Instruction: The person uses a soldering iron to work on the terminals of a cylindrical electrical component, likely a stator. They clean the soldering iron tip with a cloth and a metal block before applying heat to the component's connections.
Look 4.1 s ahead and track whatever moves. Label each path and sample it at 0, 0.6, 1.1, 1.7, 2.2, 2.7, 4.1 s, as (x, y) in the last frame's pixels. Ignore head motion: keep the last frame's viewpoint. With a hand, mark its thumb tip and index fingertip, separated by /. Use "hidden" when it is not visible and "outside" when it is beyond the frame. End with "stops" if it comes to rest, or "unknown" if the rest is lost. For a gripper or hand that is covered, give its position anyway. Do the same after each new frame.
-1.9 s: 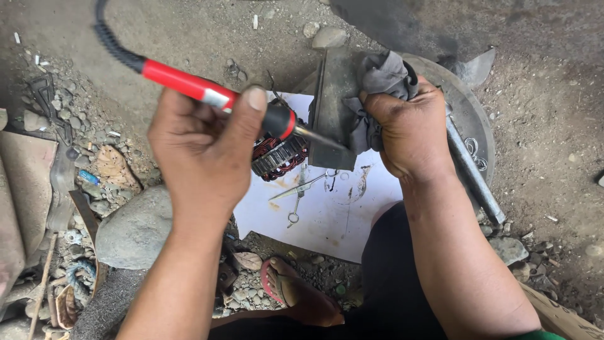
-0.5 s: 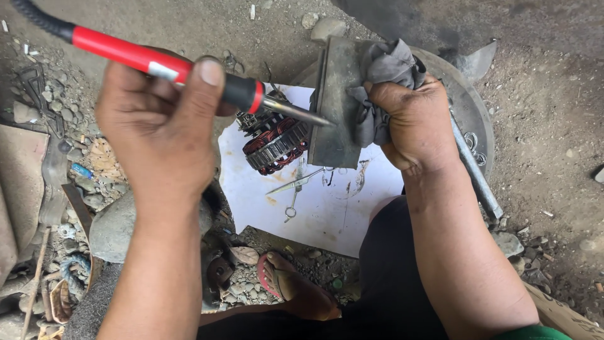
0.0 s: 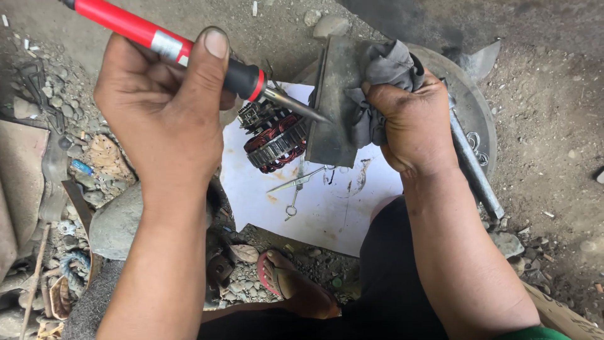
red soldering iron: (184, 52) (228, 81) (237, 90) (197, 78) (210, 76) (203, 79) (87, 85)
grey cloth rag: (388, 72) (386, 73) (381, 73) (374, 73) (374, 75) (376, 74) (339, 115)
flat dark grey metal block: (335, 100) (337, 101) (332, 101) (329, 102) (328, 106) (330, 104) (352, 64)
left hand: (216, 34)/(183, 58) (267, 87)/(231, 83) (273, 100)/(243, 88) (225, 76)/(191, 75) (241, 71)/(205, 83) (212, 65)/(195, 76) (122, 108)/(87, 98)
right hand: (360, 85)/(370, 68) (360, 89)/(369, 73) (354, 87)/(357, 74) (351, 85)/(350, 79) (352, 90)/(353, 75) (353, 87)/(354, 71) (317, 125)/(334, 114)

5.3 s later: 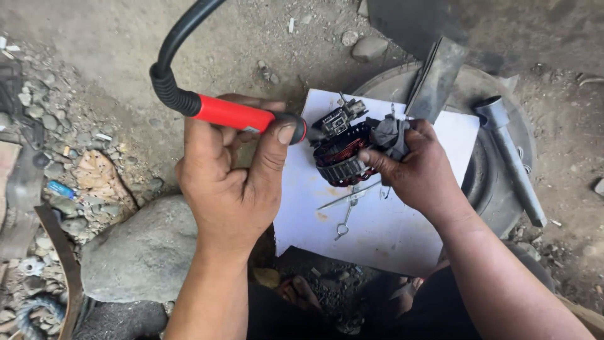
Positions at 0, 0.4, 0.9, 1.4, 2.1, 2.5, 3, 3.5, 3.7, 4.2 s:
red soldering iron: (247, 118) (268, 120) (262, 111) (266, 107) (271, 108) (268, 111) (275, 116) (272, 127) (271, 126) (282, 130)
grey cloth rag: (389, 134) (383, 135) (382, 138) (381, 135) (388, 111) (363, 101) stops
left hand: (285, 124)/(256, 108) (305, 126)/(276, 113) (299, 116)/(272, 107) (302, 111)/(276, 105) (308, 113)/(280, 104) (308, 114)/(277, 101) (316, 125)/(287, 107) (311, 134)/(284, 115) (309, 133)/(280, 117) (315, 141)/(289, 113)
right hand: (364, 155)/(382, 152) (360, 155)/(382, 164) (358, 158)/(381, 161) (360, 156)/(372, 150) (383, 133)/(398, 143) (361, 119)/(369, 121) (361, 120)/(387, 128) (358, 120)/(382, 129) (358, 120)/(383, 130) (360, 118)/(374, 128)

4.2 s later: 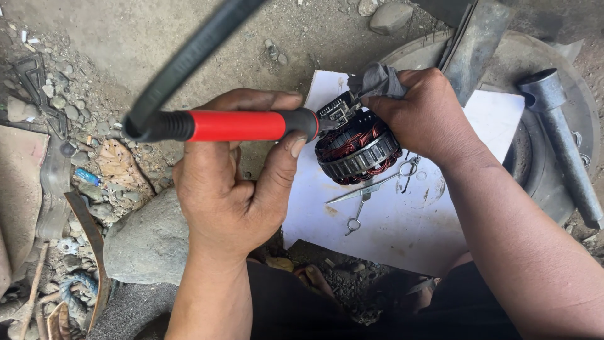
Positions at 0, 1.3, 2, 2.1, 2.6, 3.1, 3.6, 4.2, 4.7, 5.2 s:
red soldering iron: (250, 126) (237, 86) (227, 74) (225, 73) (223, 71) (218, 65) (212, 63) (215, 58) (212, 63) (214, 64)
left hand: (293, 137)/(257, 104) (307, 93)/(254, 86) (302, 80)/(244, 75) (301, 78)/(243, 74) (298, 77)/(246, 69) (293, 73)/(235, 66) (287, 67)/(227, 66) (286, 64)/(229, 59) (284, 67)/(225, 56) (286, 69)/(228, 58)

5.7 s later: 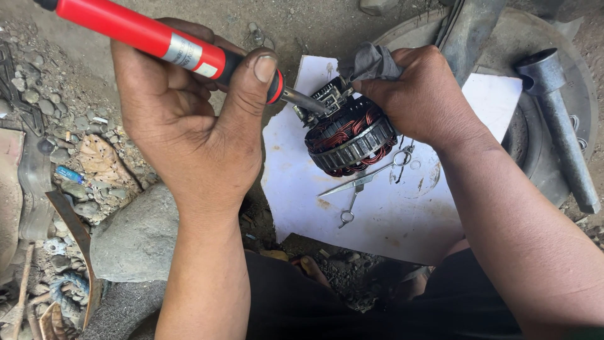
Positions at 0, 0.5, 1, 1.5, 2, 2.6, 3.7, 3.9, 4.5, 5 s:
left hand: (260, 53)/(191, 41) (265, 47)/(189, 44) (262, 49)/(187, 33) (265, 51)/(185, 27) (270, 51)/(188, 26) (267, 50)/(188, 25) (266, 46)/(187, 28) (269, 46)/(188, 25) (268, 48)/(190, 27) (270, 47)/(196, 35)
right hand: (359, 85)/(387, 98) (359, 85)/(383, 96) (359, 84)/(379, 95) (358, 84)/(385, 97) (359, 85)/(384, 96) (359, 85)/(383, 96) (358, 85)/(383, 95) (358, 86)/(380, 95) (357, 86)/(383, 95) (357, 86)/(373, 92)

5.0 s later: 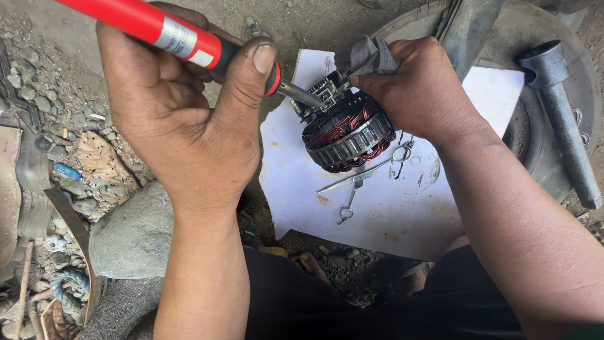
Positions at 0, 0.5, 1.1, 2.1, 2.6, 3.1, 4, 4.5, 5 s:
red soldering iron: (173, 35) (178, 38) (197, 43) (202, 48) (196, 51) (208, 54) (215, 60) (227, 57) (232, 63)
left hand: (262, 39)/(184, 25) (264, 43)/(182, 22) (284, 55)/(211, 30) (292, 54)/(221, 39) (285, 55)/(224, 48) (295, 59)/(227, 49) (304, 62)/(231, 54) (314, 66)/(247, 47) (312, 71)/(259, 47)
right hand: (355, 80)/(372, 87) (356, 79)/(379, 89) (357, 80)/(377, 88) (356, 80)/(374, 87) (355, 81)/(393, 88) (355, 80)/(378, 89) (354, 80)/(391, 87) (356, 80)/(383, 89) (356, 80)/(383, 89)

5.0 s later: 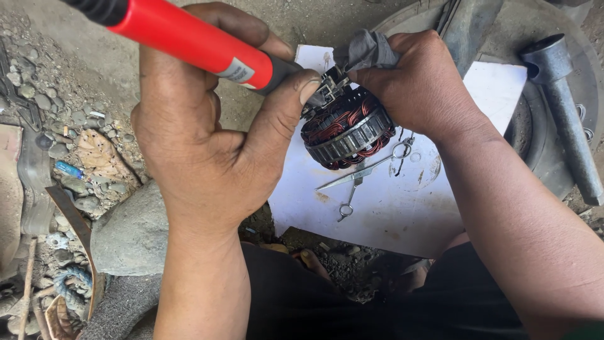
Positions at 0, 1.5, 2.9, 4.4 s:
left hand: (307, 67)/(252, 42) (307, 65)/(254, 38) (307, 69)/(241, 34) (306, 77)/(251, 66)
right hand: (355, 75)/(382, 84) (354, 75)/(379, 85) (355, 76)/(382, 85) (357, 73)/(369, 75)

